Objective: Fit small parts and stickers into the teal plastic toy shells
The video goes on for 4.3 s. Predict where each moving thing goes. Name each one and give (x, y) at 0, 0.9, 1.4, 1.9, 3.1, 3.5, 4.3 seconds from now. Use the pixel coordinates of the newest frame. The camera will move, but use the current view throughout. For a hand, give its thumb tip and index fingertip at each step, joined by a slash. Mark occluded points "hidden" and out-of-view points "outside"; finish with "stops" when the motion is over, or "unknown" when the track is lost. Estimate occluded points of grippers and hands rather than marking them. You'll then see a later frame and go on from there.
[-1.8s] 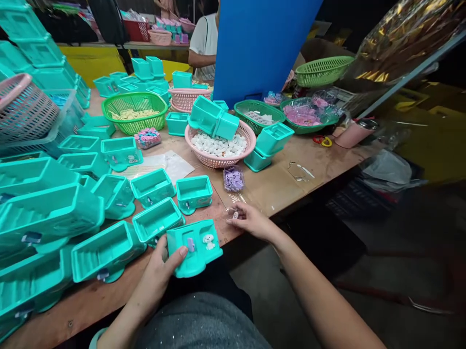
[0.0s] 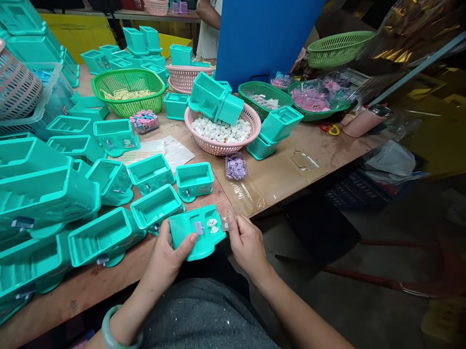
teal plastic toy shell: (197, 232) (198, 240) (190, 251) hidden hidden hidden hidden
teal plastic toy shell: (281, 123) (281, 123) (281, 123) (281, 123) (281, 123) (281, 123) (290, 127)
teal plastic toy shell: (33, 269) (33, 269) (33, 269) (47, 272) (27, 288) stops
small clear plastic window piece: (225, 222) (212, 240) hidden hidden hidden hidden hidden
left hand: (197, 228)/(186, 217) (208, 246)/(176, 211) (197, 289)/(164, 230) unknown
right hand: (231, 217)/(231, 234) (207, 238)/(209, 220) (198, 257)/(201, 217) outside outside (72, 293)/(19, 282) (299, 130)/(296, 134)

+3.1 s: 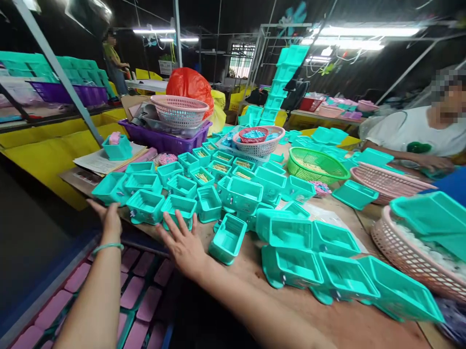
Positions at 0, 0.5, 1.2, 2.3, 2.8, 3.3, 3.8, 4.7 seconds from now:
teal plastic toy shell: outside outside outside outside (411, 346) (409, 342) (416, 346) outside
right hand: (169, 246)/(157, 227) (304, 282)/(323, 256) outside outside outside outside outside outside

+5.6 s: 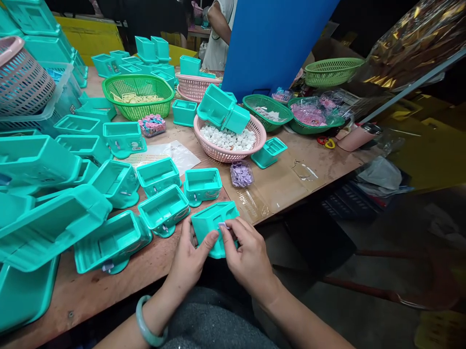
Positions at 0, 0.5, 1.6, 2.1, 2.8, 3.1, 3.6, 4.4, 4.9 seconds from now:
teal plastic toy shell: (216, 227) (216, 224) (284, 149) (296, 173) stops
teal plastic toy shell: (269, 152) (269, 152) (269, 152) (216, 229) (213, 268) (213, 231) (213, 223) (211, 222) (220, 228)
small flat purple part: (223, 226) (219, 224) hidden (287, 174) stops
small flat purple part: hidden hidden hidden hidden (230, 210) (237, 211) (211, 213) (217, 221) (221, 230)
left hand: (217, 229)/(207, 215) (216, 218)/(205, 203) (252, 197)/(251, 193) (213, 210)/(213, 204) (212, 235)/(227, 217) (208, 217)/(208, 217) (209, 218)/(209, 210) (215, 244)/(195, 210) (214, 246)/(216, 216)
right hand: (223, 227)/(219, 233) (236, 217)/(241, 194) (304, 149)/(297, 146) (239, 172)/(236, 173) (229, 217)/(229, 219) (235, 208)/(233, 208) (214, 211)/(209, 205) (218, 220)/(223, 227) (221, 229)/(227, 241)

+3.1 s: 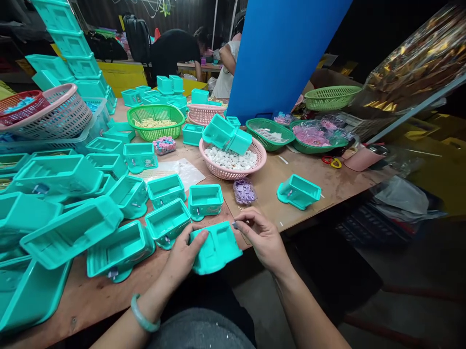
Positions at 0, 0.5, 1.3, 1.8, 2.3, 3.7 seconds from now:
teal plastic toy shell: (216, 247) (215, 239) (213, 238) (222, 245) (226, 246) (223, 235)
small flat purple part: (235, 225) (210, 226) (217, 235) (220, 244) (225, 244) (218, 236)
left hand: (208, 230)/(209, 231) (209, 231)/(209, 224) (215, 258)/(197, 223) (212, 260)/(215, 229) (218, 260)/(222, 234) (217, 256)/(216, 221)
right hand: (232, 222)/(231, 223) (214, 224)/(209, 218) (218, 233)/(222, 241) (219, 242)/(225, 255) (225, 244)/(225, 255) (244, 230)/(247, 216)

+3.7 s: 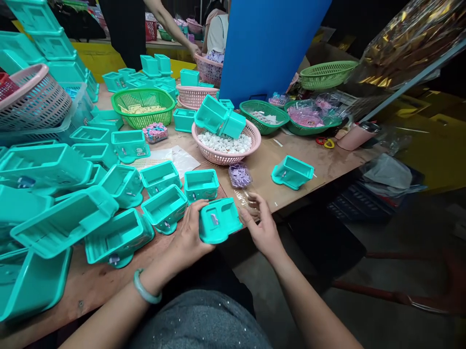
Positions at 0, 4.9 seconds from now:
pink basket of purple parts: (211, 68) (179, 60)
left hand: (215, 237)/(212, 205) (176, 121)/(175, 98)
right hand: (239, 211)/(242, 199) (186, 79)/(185, 48)

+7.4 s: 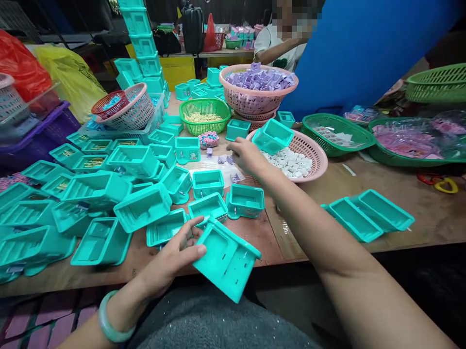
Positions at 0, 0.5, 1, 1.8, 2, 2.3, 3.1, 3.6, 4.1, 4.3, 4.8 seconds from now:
teal plastic toy shell: (226, 258) (225, 271) (259, 242) (241, 248) (243, 252) (243, 246) (240, 249) (242, 253) (245, 256) (244, 252) (235, 245)
small flat purple part: hidden hidden hidden hidden hidden (264, 242) (249, 258) (251, 253) (254, 258) (251, 255) (243, 248)
left hand: (207, 247)/(207, 219) (214, 251)/(215, 235) (234, 245)/(228, 206) (229, 232)/(220, 214) (233, 236)/(222, 218) (232, 235)/(228, 228) (238, 249)/(225, 227) (242, 254)/(230, 228) (248, 264)/(234, 229) (248, 270)/(231, 226) (237, 251)/(221, 225)
right hand: (231, 157)/(225, 155) (272, 229)/(264, 224) (278, 240)/(262, 213) (285, 192)/(279, 191) (293, 195)/(284, 190) (268, 244)/(258, 234) (250, 259)/(247, 259) (252, 253)/(252, 266) (254, 258)/(258, 275) (256, 260)/(256, 273) (242, 255)/(245, 264)

